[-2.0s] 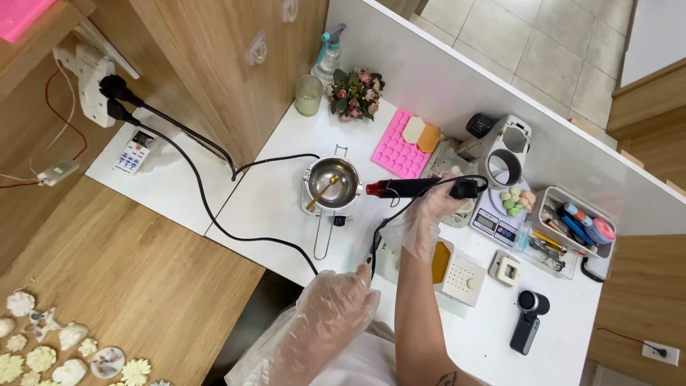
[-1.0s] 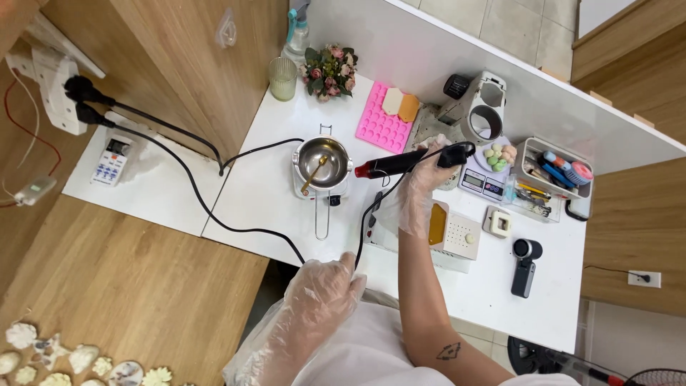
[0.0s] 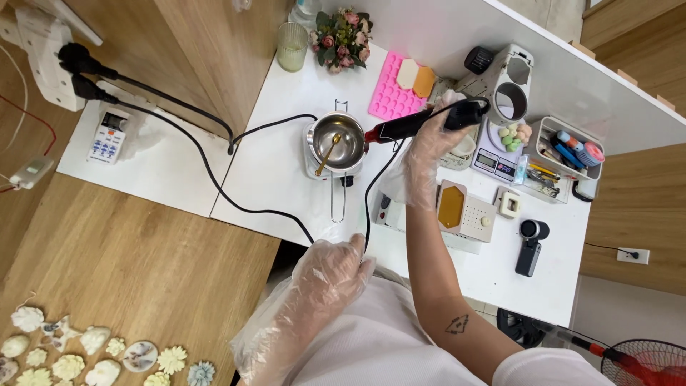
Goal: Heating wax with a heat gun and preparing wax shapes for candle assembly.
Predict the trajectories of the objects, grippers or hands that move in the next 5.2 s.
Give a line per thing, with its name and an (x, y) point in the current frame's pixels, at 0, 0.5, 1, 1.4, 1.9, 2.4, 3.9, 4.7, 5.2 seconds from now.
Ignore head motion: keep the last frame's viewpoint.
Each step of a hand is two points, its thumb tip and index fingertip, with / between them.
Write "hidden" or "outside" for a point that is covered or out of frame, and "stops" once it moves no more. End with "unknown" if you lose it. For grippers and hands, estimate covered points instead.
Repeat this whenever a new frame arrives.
black heat gun with red nozzle and cord: (422, 122) (405, 104) (398, 97) (391, 95) (387, 92) (381, 99) (363, 99) (410, 125) (428, 134)
left hand: (367, 262)/(356, 239) (380, 270)/(367, 262) (376, 281)/(361, 275) (344, 260)/(332, 259) (341, 259)/(328, 259) (342, 266)/(331, 266) (328, 250)/(312, 253) (288, 231)/(276, 231) (285, 226)/(279, 220)
right hand: (448, 97)/(458, 100) (408, 78)/(427, 69) (403, 74)/(419, 61) (382, 74)/(396, 62) (381, 69)/(397, 55) (368, 73)/(379, 64) (353, 76)/(364, 68) (436, 110)/(455, 116) (479, 138)/(463, 122)

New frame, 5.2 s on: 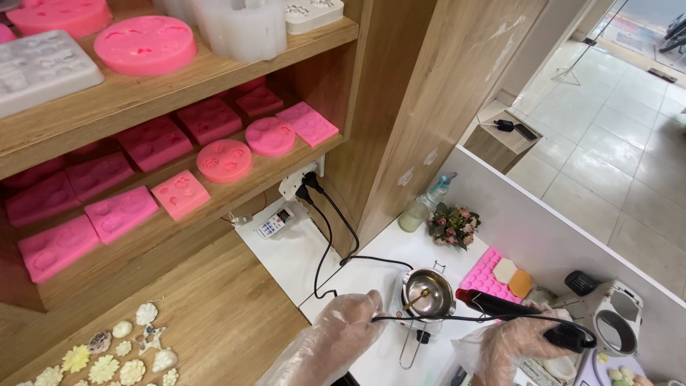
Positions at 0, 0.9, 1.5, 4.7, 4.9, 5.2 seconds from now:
black heat gun with red nozzle and cord: (519, 314) (516, 316) (509, 329) hidden (508, 308) (504, 319)
left hand: (379, 323)/(374, 318) (377, 345)/(381, 323) (382, 357)/(372, 345) (396, 325)/(387, 314) (391, 319)/(385, 308) (393, 316)/(388, 312)
right hand: (577, 336)/(558, 314) (554, 314)/(568, 326) (545, 327)/(560, 339) unknown

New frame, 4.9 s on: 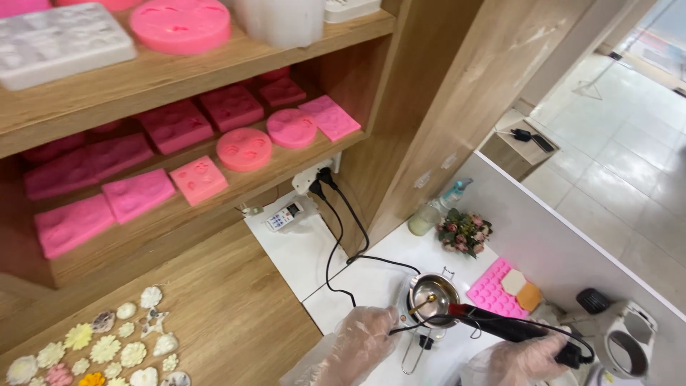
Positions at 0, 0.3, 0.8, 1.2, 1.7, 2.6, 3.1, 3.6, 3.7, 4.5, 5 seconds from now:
black heat gun with red nozzle and cord: (514, 329) (509, 340) (508, 341) (519, 340) (521, 354) (515, 349) stops
left hand: (397, 332)/(391, 320) (399, 330)/(394, 325) (397, 332)/(394, 321) (401, 342)/(398, 333) (423, 384)/(409, 383) outside outside outside stops
right hand: (521, 371)/(532, 376) (541, 370)/(551, 378) (554, 348)/(560, 357) (573, 351)/(567, 353) (573, 361)/(571, 362) (569, 349)/(557, 347) (572, 362)/(553, 359) (569, 365)/(551, 362) (571, 367)/(549, 362) (571, 364)/(550, 360) (571, 356)/(553, 355)

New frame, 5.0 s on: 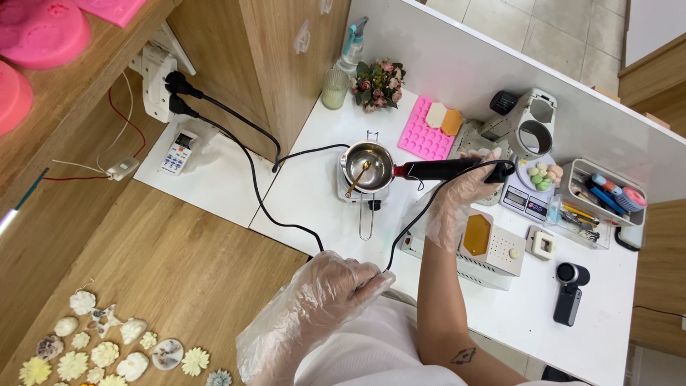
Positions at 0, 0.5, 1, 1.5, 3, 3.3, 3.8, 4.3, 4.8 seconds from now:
black heat gun with red nozzle and cord: (450, 169) (452, 167) (430, 144) (402, 136) (328, 221) (322, 219) (320, 215) stops
left hand: (390, 279)/(374, 283) (389, 277)/(371, 281) (385, 275)/(365, 283) (383, 270)/(358, 282) (350, 292)/(342, 290) (348, 292)/(336, 295) stops
right hand: (500, 152)/(486, 157) (502, 149)/(488, 154) (471, 130)/(468, 128) (431, 104)/(424, 108) (300, 253)/(300, 240) (293, 253)/(293, 241) (298, 245)/(287, 236) (299, 247)/(285, 235) (292, 242)/(290, 229)

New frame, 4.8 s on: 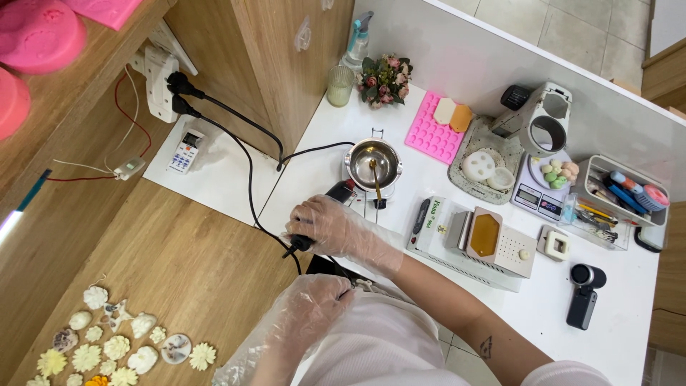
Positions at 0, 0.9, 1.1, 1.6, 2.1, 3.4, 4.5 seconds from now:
black heat gun with red nozzle and cord: (323, 214) (339, 225) (337, 227) (335, 223) (365, 229) (370, 202) (471, 190)
small gold spoon: (376, 180) (376, 180) (376, 180) (376, 180) (377, 182) (379, 168) (371, 156)
left hand: (353, 294)/(339, 297) (356, 297)/(346, 297) (356, 298)/(347, 295) (357, 298)/(348, 296) (363, 305)/(353, 300) (350, 291)/(345, 277) (373, 279)/(360, 274)
right hand: (294, 243)/(291, 230) (310, 260)/(310, 248) (310, 263)/(307, 251) (308, 255)/(306, 244) (334, 261)/(335, 249) (354, 221)/(355, 203) (506, 183)/(506, 185)

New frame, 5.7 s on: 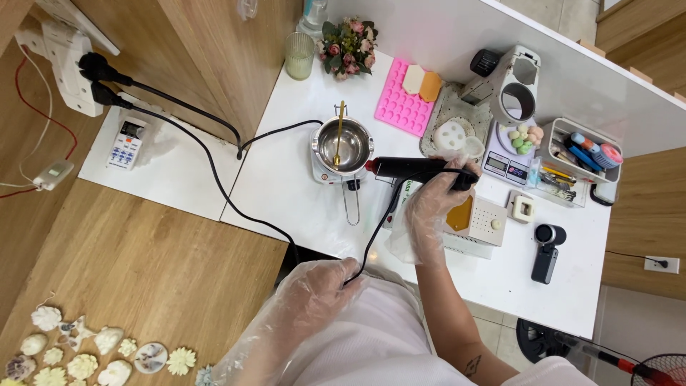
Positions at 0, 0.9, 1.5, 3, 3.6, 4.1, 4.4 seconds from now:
black heat gun with red nozzle and cord: (421, 170) (417, 166) (410, 166) (378, 128) (327, 156) (318, 146) (321, 147)
left hand: (358, 282)/(350, 263) (357, 282)/(349, 276) (358, 282)/(351, 277) (350, 252)/(347, 242) (329, 269)/(330, 267) (334, 262)/(330, 255) (333, 264)/(331, 254)
right hand: (456, 161)/(460, 160) (451, 157)/(453, 155) (444, 152)/(445, 153) (368, 132)/(376, 131) (289, 177)/(298, 164) (283, 167)/(292, 153) (282, 163)/(295, 151)

